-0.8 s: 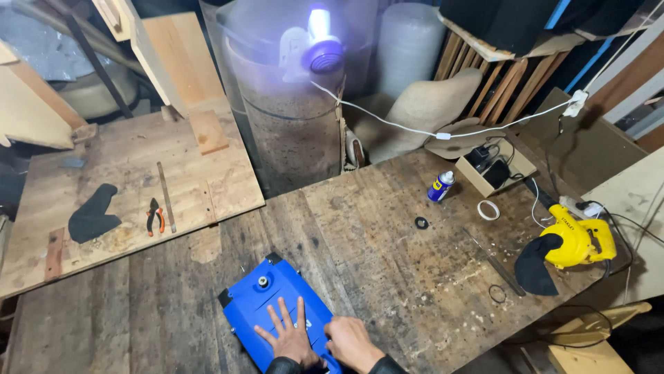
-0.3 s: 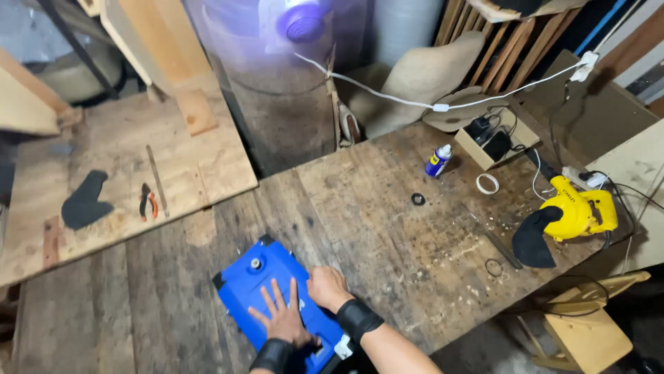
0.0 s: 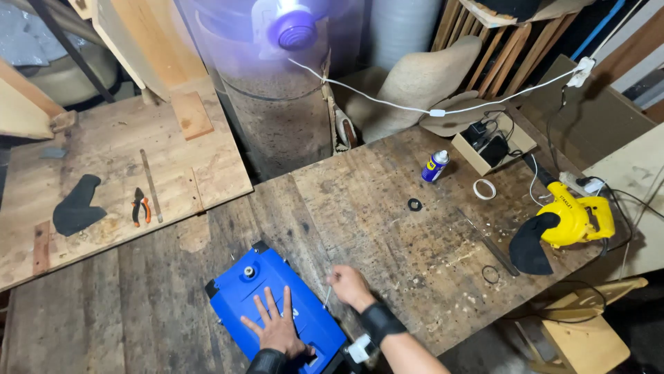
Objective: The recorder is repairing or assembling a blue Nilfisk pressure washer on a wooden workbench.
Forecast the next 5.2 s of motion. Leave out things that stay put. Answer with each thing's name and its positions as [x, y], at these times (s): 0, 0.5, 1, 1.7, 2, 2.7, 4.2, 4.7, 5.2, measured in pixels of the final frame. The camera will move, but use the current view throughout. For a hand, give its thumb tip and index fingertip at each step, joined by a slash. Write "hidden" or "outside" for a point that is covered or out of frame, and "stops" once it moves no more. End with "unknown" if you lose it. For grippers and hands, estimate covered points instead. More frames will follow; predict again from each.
small silver hex key: [328, 295] [338, 311] [332, 302] [325, 290] [336, 297] [336, 302] [327, 303] [334, 300] [337, 315]
left hand: [316, 355]/[283, 286] [315, 352]/[285, 285] [315, 343]/[290, 286] [309, 340]/[288, 288] [297, 327]/[287, 282] [314, 345]/[289, 283] [316, 357]/[286, 285] stops
right hand: [329, 279]/[335, 280] [352, 318]/[353, 316] [329, 330]/[330, 321] [321, 282]/[323, 279] [342, 290]/[348, 288] [340, 300]/[345, 301] [326, 295]/[338, 303] [336, 293]/[349, 302] [342, 309]/[345, 307]

